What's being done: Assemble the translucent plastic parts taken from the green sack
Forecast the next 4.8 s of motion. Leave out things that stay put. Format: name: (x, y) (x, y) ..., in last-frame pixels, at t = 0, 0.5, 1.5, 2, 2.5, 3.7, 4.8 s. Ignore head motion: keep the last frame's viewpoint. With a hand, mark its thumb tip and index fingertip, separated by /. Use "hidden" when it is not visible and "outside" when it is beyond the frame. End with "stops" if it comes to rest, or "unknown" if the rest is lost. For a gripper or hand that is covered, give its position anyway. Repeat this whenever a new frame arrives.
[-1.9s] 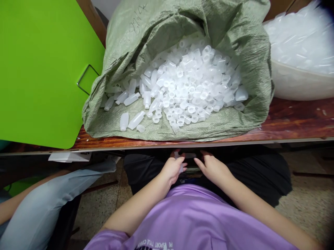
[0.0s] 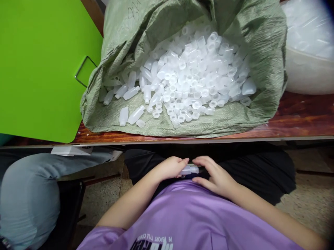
translucent plastic bottle: (124, 116) (124, 116) (124, 116) (123, 115) (123, 120) (199, 178) (192, 169)
small translucent cap: hidden hidden hidden hidden (211, 109) (208, 176) (199, 169)
left hand: (193, 160)/(184, 175) (193, 163)/(187, 177) (177, 149)/(182, 147) (121, 121)/(123, 113) (113, 122)/(122, 115) (191, 198)/(192, 188) (191, 181)/(190, 178)
right hand: (194, 175)/(191, 169) (197, 168)/(193, 174) (203, 152)/(202, 154) (209, 115)/(213, 106) (210, 116)/(211, 107) (210, 183)/(203, 175) (200, 173)/(195, 169)

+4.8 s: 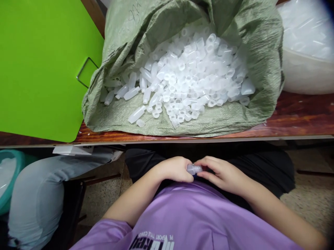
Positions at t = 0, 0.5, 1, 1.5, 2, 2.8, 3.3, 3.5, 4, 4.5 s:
translucent plastic bottle: (137, 115) (137, 115) (137, 115) (139, 113) (138, 107) (182, 155) (181, 170) (185, 167) (185, 172) (186, 178)
small translucent cap: hidden hidden hidden (193, 115) (199, 115) (194, 152) (194, 170) (196, 166) (194, 171) (195, 178)
left hand: (190, 181)/(189, 177) (188, 182)/(187, 179) (187, 170)/(184, 151) (137, 115)/(138, 108) (139, 111)/(138, 112) (184, 158)/(188, 157) (189, 156)/(186, 179) (191, 155)/(187, 173) (192, 160)/(189, 177) (192, 166)/(190, 183)
right hand: (199, 172)/(194, 168) (196, 174)/(194, 171) (198, 156)/(197, 153) (193, 120)/(196, 115) (196, 119)/(197, 114) (199, 158)/(192, 150) (197, 177)/(189, 171) (199, 161)/(198, 172) (197, 171)/(193, 172) (195, 182)/(192, 176)

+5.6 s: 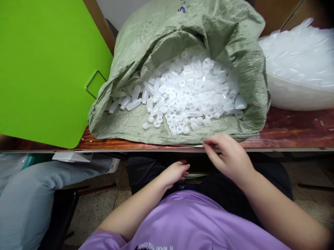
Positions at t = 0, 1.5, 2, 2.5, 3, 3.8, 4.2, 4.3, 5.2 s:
translucent plastic bottle: hidden hidden hidden hidden hidden (140, 124) (143, 128) (150, 138) (190, 177)
translucent plastic bottle: hidden hidden hidden hidden hidden (135, 128) (136, 136) (143, 148) (178, 187)
small translucent cap: hidden (196, 129) (196, 130) (196, 130) (196, 130) (196, 131) (203, 127) (196, 136) (198, 174)
left hand: (190, 165)/(191, 162) (134, 102)/(131, 93) (141, 111)/(130, 102) (119, 111)/(119, 99) (118, 123)/(135, 109) (130, 134)/(140, 117) (136, 135)/(142, 127) (147, 144)/(153, 135) (190, 188)/(198, 187)
right hand: (206, 146)/(203, 144) (194, 132)/(194, 126) (194, 134)/(194, 128) (194, 134)/(194, 128) (194, 134)/(194, 127) (194, 134)/(193, 128) (200, 134)/(202, 119) (194, 143)/(192, 129) (198, 167)/(199, 176)

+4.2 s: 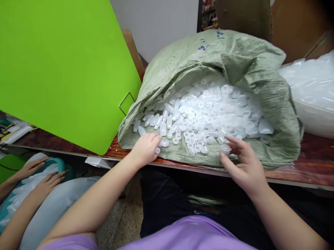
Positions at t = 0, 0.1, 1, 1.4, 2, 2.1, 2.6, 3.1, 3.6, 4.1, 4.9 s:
translucent plastic bottle: (163, 143) (170, 153) (209, 202) (206, 204) (202, 201) (203, 196) hidden hidden hidden hidden hidden
translucent plastic bottle: (157, 149) (163, 162) (196, 211) (191, 213) hidden hidden hidden (202, 199) (207, 200) (207, 201) (207, 198)
small translucent cap: (225, 149) (218, 157) (218, 200) (213, 203) (208, 201) (209, 195) hidden hidden hidden hidden hidden
small translucent cap: hidden hidden hidden hidden hidden hidden (231, 140) (234, 168) (219, 198) (215, 202) (213, 198)
left hand: (157, 149)/(162, 141) (168, 159)/(173, 151) (210, 215)/(219, 216) (205, 219)/(212, 218) (201, 212)/(203, 211) (201, 203)/(204, 202) (197, 184)/(198, 173) (206, 212)/(208, 203) (213, 215)/(211, 210) (202, 215)/(211, 217) (215, 214)/(205, 209)
right hand: (222, 155)/(224, 140) (216, 165)/(214, 150) (218, 192)/(220, 202) (214, 209)/(210, 201) (207, 200)/(207, 204) (208, 197)/(207, 193) (226, 142)/(235, 139) (229, 171)/(224, 158) (218, 203)/(213, 193) (211, 206)/(208, 206) (211, 198)/(209, 196)

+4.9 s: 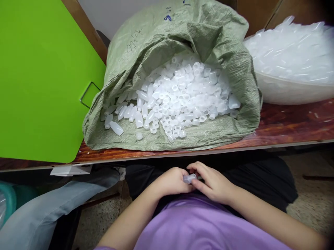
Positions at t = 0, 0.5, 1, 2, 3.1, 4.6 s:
translucent plastic bottle: (188, 179) (190, 188) hidden hidden hidden hidden
small translucent cap: (194, 178) (196, 189) hidden hidden hidden hidden
bunch of translucent plastic bottles: hidden hidden hidden hidden (107, 122) (123, 119)
small translucent cap: hidden hidden hidden (184, 133) (188, 134) (194, 131)
left hand: (195, 191)/(187, 189) (195, 209)/(190, 201) (200, 201)/(202, 199) (163, 171)/(168, 169) (102, 118)/(115, 115) (130, 124)/(122, 116)
right hand: (191, 179)/(190, 176) (189, 197)/(187, 186) (187, 176)/(195, 186) (181, 137)/(182, 130) (187, 139)/(185, 132) (191, 137)/(189, 126)

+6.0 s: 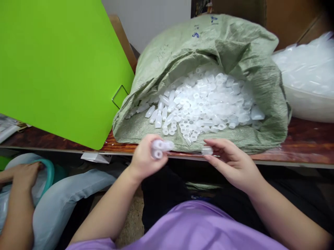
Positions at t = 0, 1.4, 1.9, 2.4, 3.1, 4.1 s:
bunch of translucent plastic bottles: (161, 147) (197, 183) (199, 194) (198, 194) (196, 165) (202, 178)
small translucent cap: (207, 151) (208, 187) (209, 200) (204, 204) hidden hidden
left hand: (162, 153)/(160, 139) (195, 192)/(198, 182) (199, 211)/(201, 195) (205, 210)/(201, 199) (197, 168)/(200, 161) (211, 185)/(211, 178)
right hand: (207, 158)/(204, 144) (209, 188)/(205, 186) (209, 209)/(205, 195) (203, 194)/(208, 204) (219, 170)/(213, 165) (227, 186)/(219, 175)

